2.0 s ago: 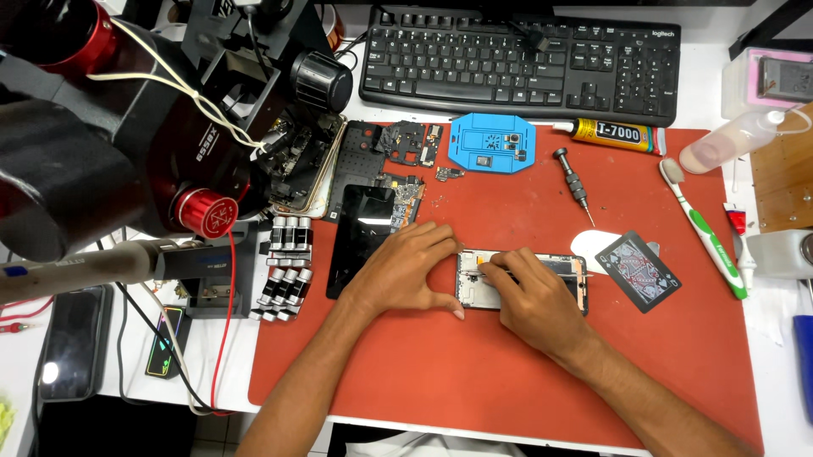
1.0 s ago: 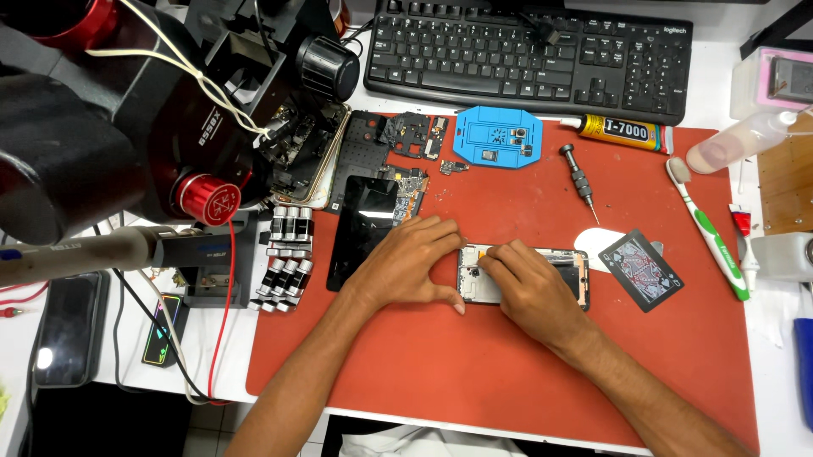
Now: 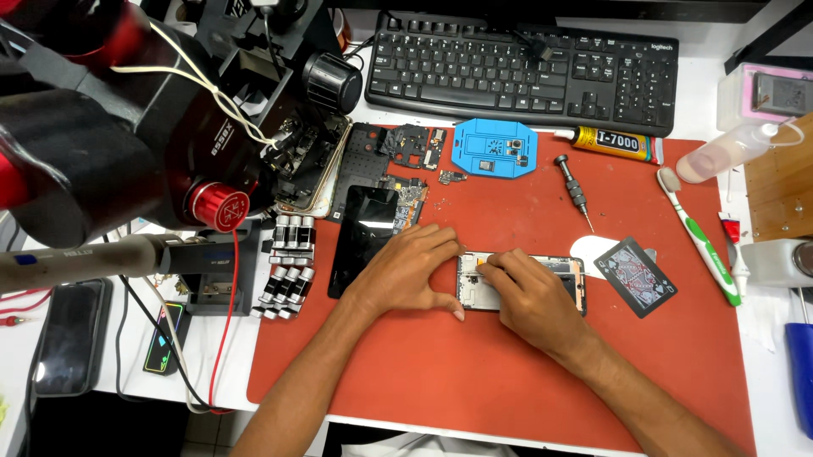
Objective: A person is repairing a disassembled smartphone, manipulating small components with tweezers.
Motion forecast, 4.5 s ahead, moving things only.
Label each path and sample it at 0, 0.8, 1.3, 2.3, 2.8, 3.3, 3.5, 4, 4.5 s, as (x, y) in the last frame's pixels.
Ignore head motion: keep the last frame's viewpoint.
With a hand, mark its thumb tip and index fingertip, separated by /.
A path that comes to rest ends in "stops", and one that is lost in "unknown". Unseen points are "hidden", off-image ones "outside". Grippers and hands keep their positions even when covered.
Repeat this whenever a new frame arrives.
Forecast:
left hand: (461, 318)/(461, 260) (462, 317)/(460, 259) (461, 316)/(461, 260) (464, 320)/(461, 261) (462, 315)/(462, 258) (463, 315)/(463, 259) (462, 316)/(462, 259) (464, 320)/(461, 257) (467, 270)/(472, 268)
right hand: (500, 268)/(479, 275) (495, 269)/(481, 276) (496, 271)/(481, 276) (489, 272)/(483, 275) (493, 272)/(484, 277) (496, 272)/(482, 276) (497, 273)/(481, 276) (497, 270)/(485, 272) (497, 266)/(493, 264)

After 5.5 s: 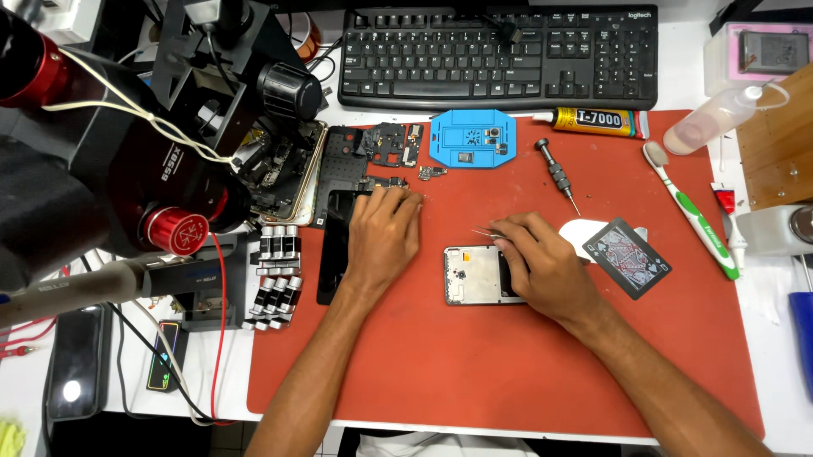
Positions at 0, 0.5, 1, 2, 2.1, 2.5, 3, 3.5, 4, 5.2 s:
thin metal tweezers: (523, 244) (514, 262) (506, 268) (506, 267) (507, 268) (506, 266) (501, 271) (514, 268) stops
left hand: (416, 206)/(421, 200) (448, 286)/(447, 237) (452, 318)/(454, 250) stops
right hand: (498, 237)/(492, 227) (485, 260)/(482, 263) (477, 266)/(470, 272) (479, 267)/(469, 274) (478, 268)/(467, 275) (480, 266)/(470, 273) (472, 273)/(464, 281) (477, 268)/(470, 274) (475, 271)/(470, 278) (475, 274)/(471, 282)

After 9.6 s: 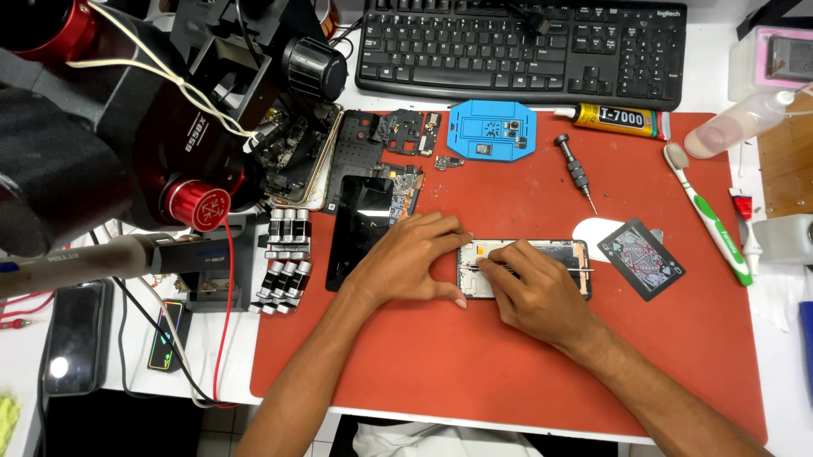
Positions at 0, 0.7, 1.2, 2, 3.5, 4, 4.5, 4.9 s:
thin metal tweezers: (530, 268) (530, 269) (529, 269) (528, 272) (533, 262) (539, 247) (541, 244) (530, 255)
left hand: (464, 309)/(471, 242) (465, 309)/(471, 244) (464, 309)/(470, 244) (465, 310)/(471, 243) (466, 257)/(474, 257) (429, 202)/(429, 200) (433, 199)/(437, 190) (470, 299)/(466, 234)
right hand: (490, 267)/(483, 270) (488, 267)/(483, 273) (487, 268)/(482, 272) (489, 270)/(483, 271) (503, 256)/(495, 258) (516, 236)/(507, 232) (518, 231)/(510, 223) (505, 250)/(500, 247)

